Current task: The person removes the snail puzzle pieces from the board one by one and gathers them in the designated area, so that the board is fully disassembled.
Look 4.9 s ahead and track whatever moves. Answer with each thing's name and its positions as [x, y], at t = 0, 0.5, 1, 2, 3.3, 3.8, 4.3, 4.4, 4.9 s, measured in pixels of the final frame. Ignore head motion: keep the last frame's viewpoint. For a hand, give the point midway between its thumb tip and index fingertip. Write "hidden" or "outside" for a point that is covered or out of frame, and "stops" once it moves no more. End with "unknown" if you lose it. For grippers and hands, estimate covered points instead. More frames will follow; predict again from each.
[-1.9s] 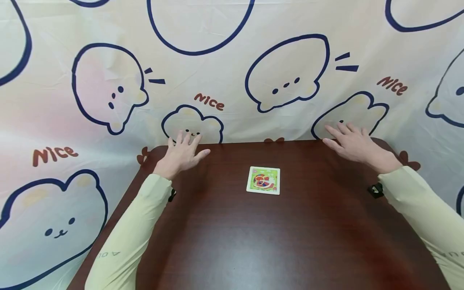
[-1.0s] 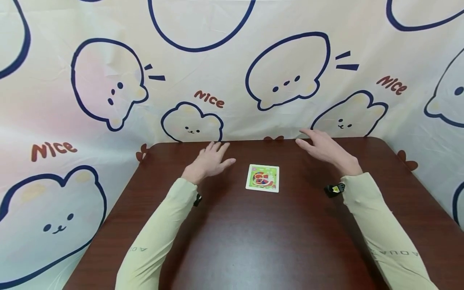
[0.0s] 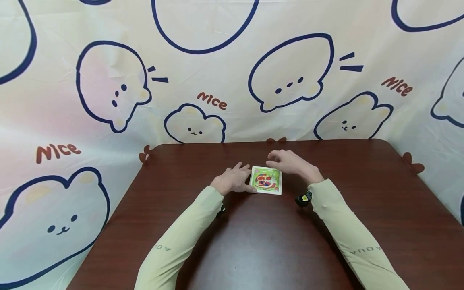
right hand: [263, 162] [257, 174] [253, 176] [251, 176] stops

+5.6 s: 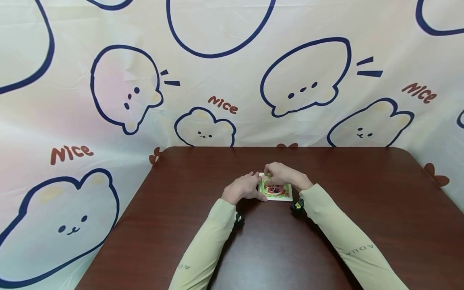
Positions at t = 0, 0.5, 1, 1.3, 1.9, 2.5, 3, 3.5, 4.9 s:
green and pink corner puzzle piece: [267, 176] [266, 177] [266, 176] [265, 176] [265, 176] [265, 176] [265, 177] [265, 177] [287, 172]
left hand: [261, 189] [260, 188] [261, 189] [260, 189] [259, 187] [259, 191] [259, 198] [261, 201] [256, 193]
right hand: [260, 180] [261, 181] [261, 179] [261, 178] [260, 177] [261, 180] [261, 181] [260, 181] [280, 176]

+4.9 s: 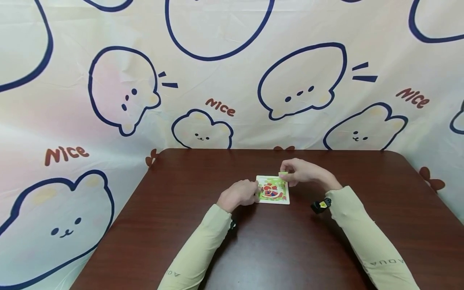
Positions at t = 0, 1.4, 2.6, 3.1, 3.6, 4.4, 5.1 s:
green and pink corner puzzle piece: [283, 175] [312, 187] stops
right hand: [277, 178] [307, 187] [274, 181] [268, 184] [267, 186] [267, 185] [268, 182]

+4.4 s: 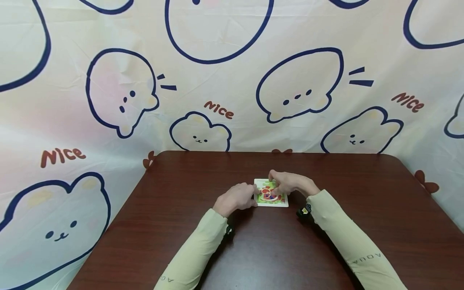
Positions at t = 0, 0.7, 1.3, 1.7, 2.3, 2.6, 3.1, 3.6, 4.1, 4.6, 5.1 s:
green edge puzzle piece: [271, 184] [270, 183] [270, 183] [271, 183] [270, 184] [271, 183] [276, 178] [293, 183] [307, 188] [319, 188] [322, 189]
right hand: [265, 188] [265, 185] [265, 186] [265, 186] [266, 187] [266, 186] [273, 182] [291, 186] [304, 191] [313, 188] [316, 188]

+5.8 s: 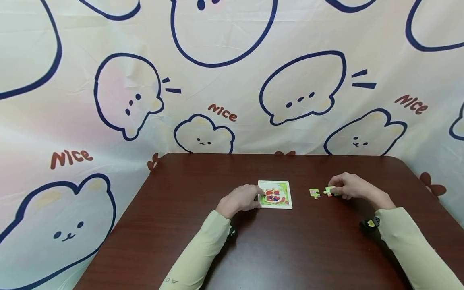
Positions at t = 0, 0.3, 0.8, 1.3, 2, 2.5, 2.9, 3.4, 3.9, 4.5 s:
right hand: [325, 191] [324, 191] [322, 191] [295, 180] [280, 189] [278, 191] [278, 190] [279, 188] [278, 188] [276, 191]

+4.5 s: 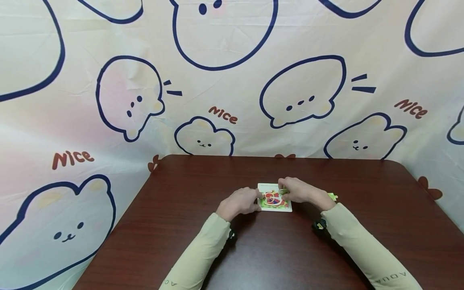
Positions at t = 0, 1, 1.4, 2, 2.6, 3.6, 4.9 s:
green corner puzzle piece: [283, 191] [287, 187] [297, 183] [321, 189] [334, 189] [344, 198] [347, 198]
right hand: [275, 194] [282, 190] [291, 188] [316, 190] [328, 192] [339, 196] [283, 189]

